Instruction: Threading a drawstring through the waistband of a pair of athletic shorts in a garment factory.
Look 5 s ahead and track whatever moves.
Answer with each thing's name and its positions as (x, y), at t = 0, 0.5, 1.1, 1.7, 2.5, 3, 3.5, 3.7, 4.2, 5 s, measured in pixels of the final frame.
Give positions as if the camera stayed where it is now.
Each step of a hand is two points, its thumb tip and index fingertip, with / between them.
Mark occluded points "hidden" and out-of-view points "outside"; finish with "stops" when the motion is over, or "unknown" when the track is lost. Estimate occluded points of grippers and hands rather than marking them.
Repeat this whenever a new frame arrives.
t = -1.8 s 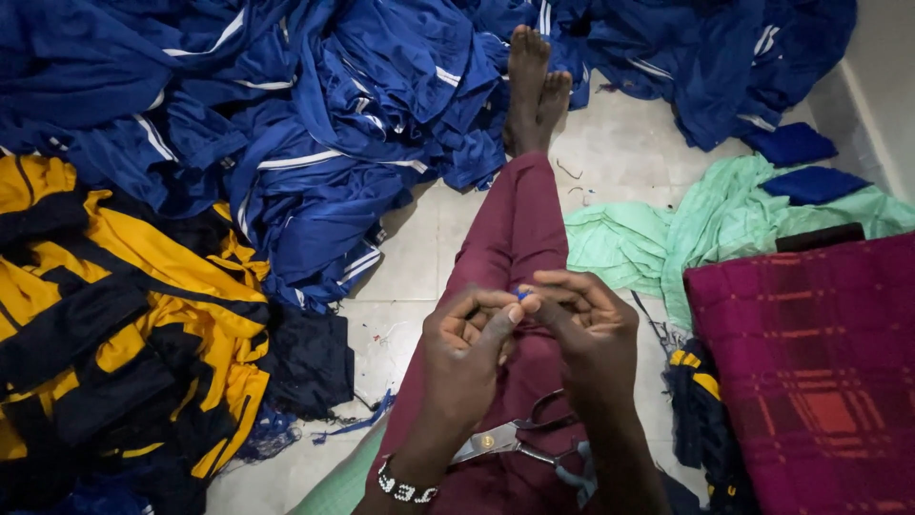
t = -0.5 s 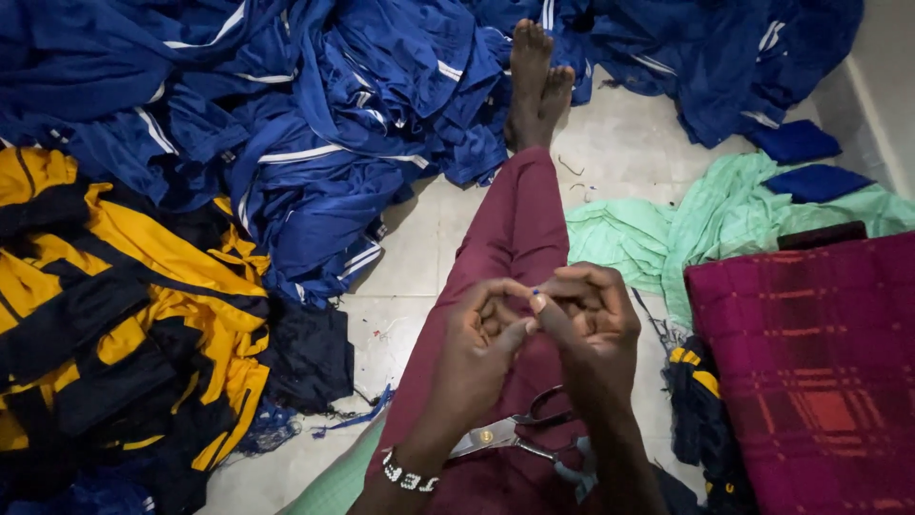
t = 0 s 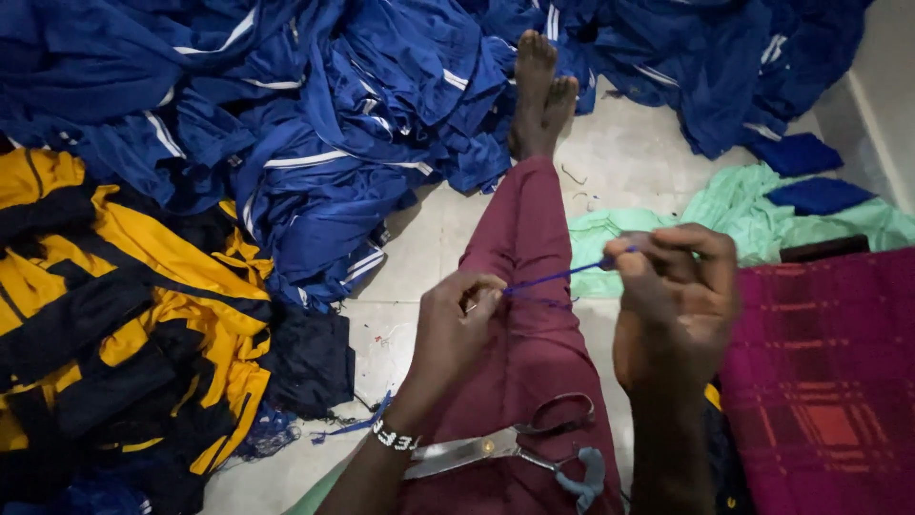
blue athletic shorts with white stripes: hidden hidden hidden hidden (178, 11) (155, 65) (174, 163) (167, 136) (508, 165) (608, 198)
blue drawstring: (558, 275) hidden hidden (453, 237) (452, 242) (428, 225) (429, 271) (427, 280) hidden hidden
thin metal wire threader: (473, 302) (458, 265) (461, 251) (496, 204) (483, 214) (472, 213) (499, 249) (515, 256) hidden hidden
left hand: (490, 299)/(506, 287) (477, 261)/(483, 249) (476, 253)/(481, 248) (267, 138)/(259, 117) (183, 62)/(167, 59) (301, 136)/(296, 146) (169, 202)/(165, 179) (107, 113)/(85, 103) (566, 318)/(595, 283) (544, 196)/(532, 187)
right hand: (625, 254)/(663, 234) (477, 262)/(477, 243) (494, 247)/(492, 236) (525, 211)/(518, 245) (511, 223)/(506, 255) (507, 227)/(501, 259) (533, 265)/(531, 302) (550, 276)/(545, 311) (585, 239)/(593, 229) (512, 306)/(522, 285)

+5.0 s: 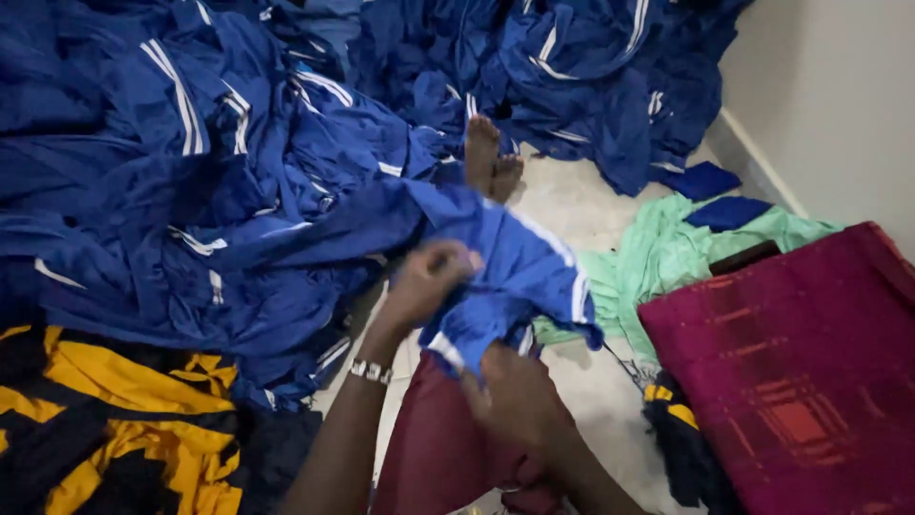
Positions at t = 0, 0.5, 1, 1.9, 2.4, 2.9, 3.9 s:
blue athletic shorts with white stripes: (493, 272) (461, 345) (433, 362) (448, 377) (436, 355) stops
blue drawstring: hidden hidden hidden (596, 314) (592, 309) (555, 324) (544, 324)
thin metal wire threader: hidden hidden (549, 238) (627, 234) (621, 219) (586, 238) (585, 239)
left hand: (472, 270)/(464, 263) (465, 340)/(478, 301) (392, 343)/(422, 305) (415, 360)/(416, 328) (557, 359)/(562, 334) (562, 311)/(557, 303) (542, 307)/(551, 301)
right hand: (466, 377)/(472, 354) (547, 328)/(570, 333) (550, 264)/(581, 277) (658, 256)/(650, 281) (634, 269)/(608, 279) (576, 283)/(548, 280) (571, 291)/(547, 311)

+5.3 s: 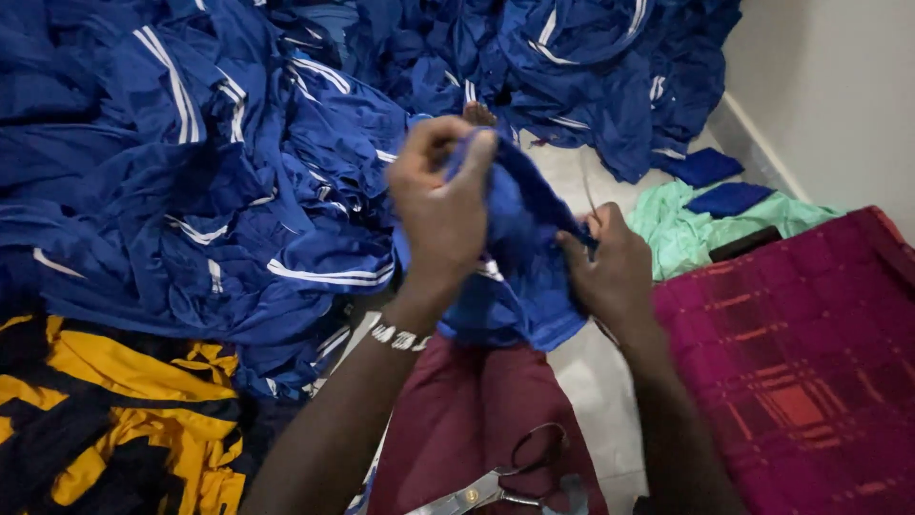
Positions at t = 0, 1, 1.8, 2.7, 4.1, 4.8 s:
blue athletic shorts with white stripes: (515, 257) (505, 335) (498, 359) (487, 363) (468, 305) (513, 353)
thin metal wire threader: (588, 186) hidden (523, 292) (520, 301) hidden hidden
left hand: (490, 142)/(479, 142) (482, 329)/(494, 292) (475, 319)/(496, 282) (479, 332)/(501, 291) (326, 255)/(340, 227) (496, 330)/(492, 273)
right hand: (551, 241)/(580, 227) (632, 197)/(622, 243) (555, 297)/(555, 297) (553, 322)/(561, 320) (577, 244)/(571, 248) (575, 273)/(578, 273)

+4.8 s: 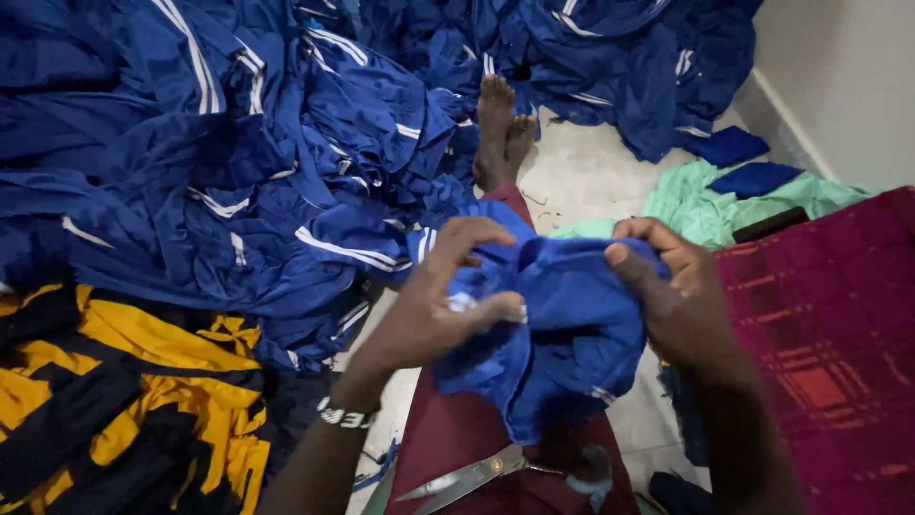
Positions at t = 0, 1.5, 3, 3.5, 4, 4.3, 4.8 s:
blue athletic shorts with white stripes: (543, 322) (535, 324) (524, 332) (524, 330) (519, 324) (522, 307) (533, 330)
left hand: (518, 302)/(514, 246) (474, 303)/(507, 283) (507, 311)/(524, 306) (524, 301)/(499, 354) (471, 296)/(451, 352) (522, 319)/(524, 327) (494, 317)/(527, 289)
right hand: (599, 247)/(602, 248) (572, 270)/(573, 267) (523, 282)/(521, 292) (574, 261)/(533, 315) (609, 273)/(607, 295) (526, 337)/(530, 312) (534, 301)/(531, 281)

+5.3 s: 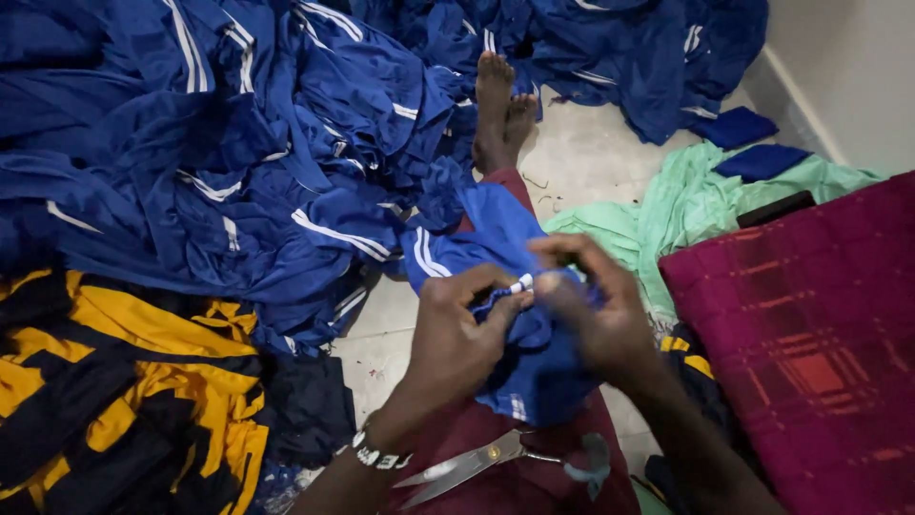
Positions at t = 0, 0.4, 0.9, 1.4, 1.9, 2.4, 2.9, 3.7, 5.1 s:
left hand: (520, 296)/(521, 294) (466, 308)/(495, 286) (510, 289)/(530, 267) (493, 306)/(504, 283) (523, 300)/(512, 304) (514, 279)/(496, 332) (453, 268)/(462, 293) (433, 284)/(462, 261) (512, 301)/(510, 311)
right hand: (544, 285)/(539, 259) (557, 265)/(565, 266) (519, 276)/(525, 257) (530, 268)/(547, 266) (523, 243)/(533, 281) (575, 220)/(535, 283) (561, 248)/(566, 206) (576, 237)/(589, 249) (573, 262)/(560, 260)

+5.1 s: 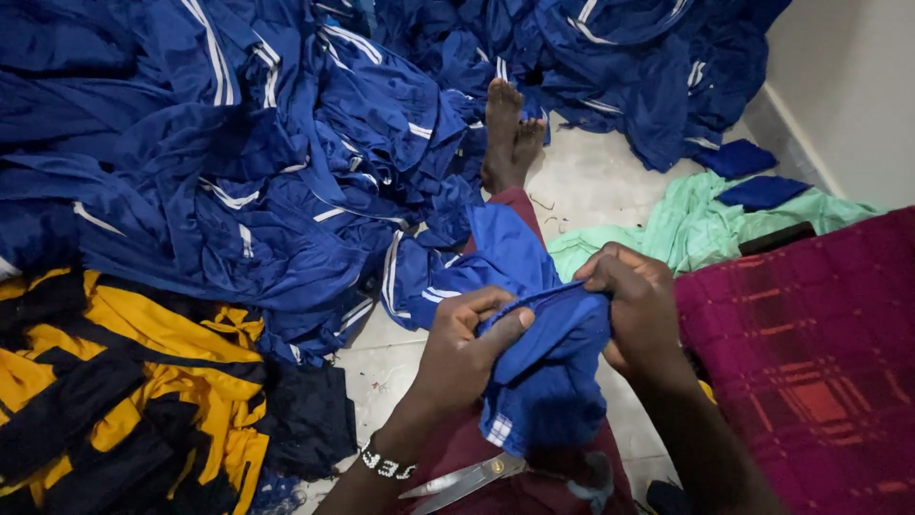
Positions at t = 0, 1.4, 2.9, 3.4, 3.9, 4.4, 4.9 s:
blue athletic shorts with white stripes: (532, 329) (527, 324) (521, 301) (511, 353) (535, 244) (512, 276) (493, 205)
left hand: (529, 316)/(526, 326) (508, 327)/(523, 306) (522, 378)/(506, 415) unknown
right hand: (587, 282)/(574, 280) (573, 275)/(587, 289) (625, 229)/(631, 224) (457, 309)/(457, 257) (630, 107)/(637, 121) (513, 294)/(509, 287) (678, 99)/(693, 136)

